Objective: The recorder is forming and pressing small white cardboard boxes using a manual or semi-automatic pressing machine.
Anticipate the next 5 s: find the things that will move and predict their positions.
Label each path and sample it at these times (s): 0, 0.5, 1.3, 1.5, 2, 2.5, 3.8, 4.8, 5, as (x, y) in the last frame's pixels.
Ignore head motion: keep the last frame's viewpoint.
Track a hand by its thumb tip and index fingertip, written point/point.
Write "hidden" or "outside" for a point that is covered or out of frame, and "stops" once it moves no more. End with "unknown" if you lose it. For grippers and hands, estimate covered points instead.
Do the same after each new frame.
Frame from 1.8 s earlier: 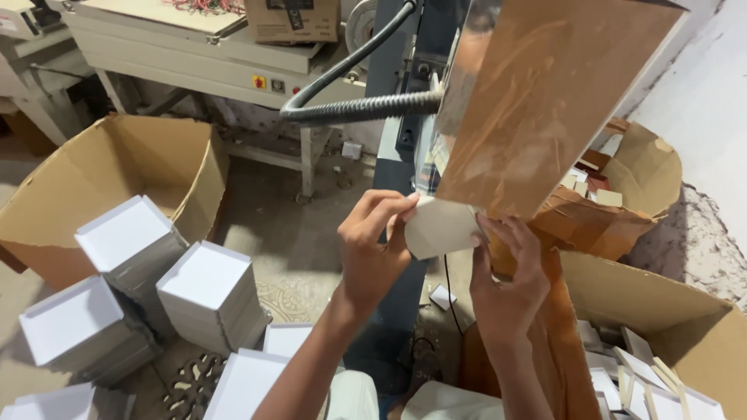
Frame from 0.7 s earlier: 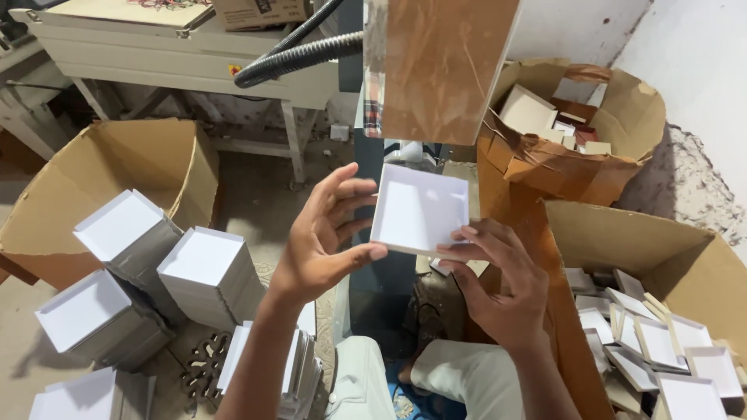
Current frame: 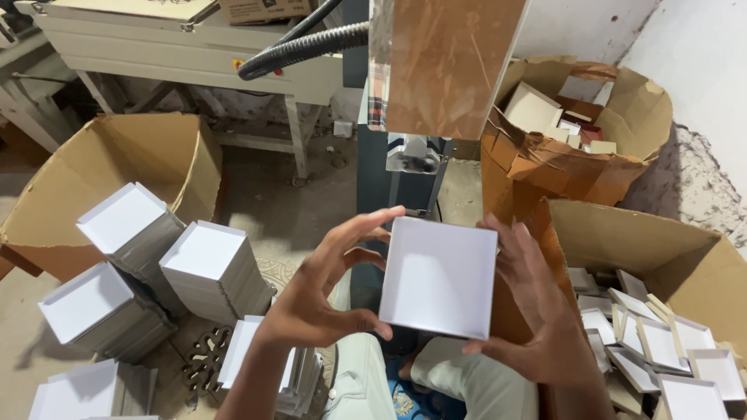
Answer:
small white cardboard box: (439, 278) (658, 336) hidden hidden hidden hidden hidden hidden hidden
small white cardboard box: (253, 352) (258, 345) (408, 227) (424, 190) (421, 189) (416, 187) (409, 231) (427, 194) (452, 191)
left hand: (387, 344)/(383, 213) (305, 355)/(290, 353) (375, 207)/(375, 197) (387, 168)/(386, 151) (382, 164)/(389, 148) (375, 160)/(380, 141) (355, 226)/(365, 206) (381, 168)/(386, 148) (404, 174)/(408, 158)
right hand: (467, 348)/(524, 226) (600, 385)/(623, 343) (438, 241)/(448, 204) (448, 203)/(462, 173) (449, 192)/(453, 177) (444, 186)/(446, 163) (439, 171)/(449, 154) (451, 184)/(459, 165) (454, 189)/(466, 161)

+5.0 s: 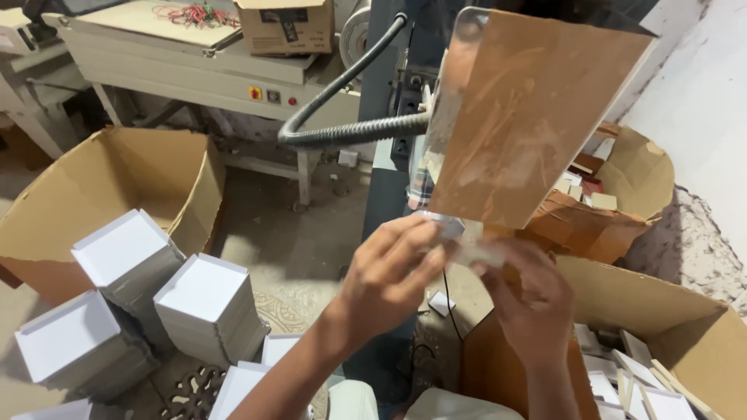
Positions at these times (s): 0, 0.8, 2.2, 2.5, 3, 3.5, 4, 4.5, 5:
small white cardboard box: (465, 247) (437, 257) (652, 398) stops
small white cardboard box: (242, 392) (242, 392) (250, 413) (416, 376) (426, 244) (453, 252) (436, 247) (431, 248) (439, 238)
left hand: (428, 253)/(435, 240) (407, 307)/(383, 223) outside (387, 358)/(383, 337) (397, 232)/(407, 216) (431, 257)/(446, 245) (392, 237)/(405, 221) (393, 233)/(403, 215) (397, 238)/(413, 225)
right hand: (478, 266)/(494, 238) (467, 310)/(468, 296) unknown

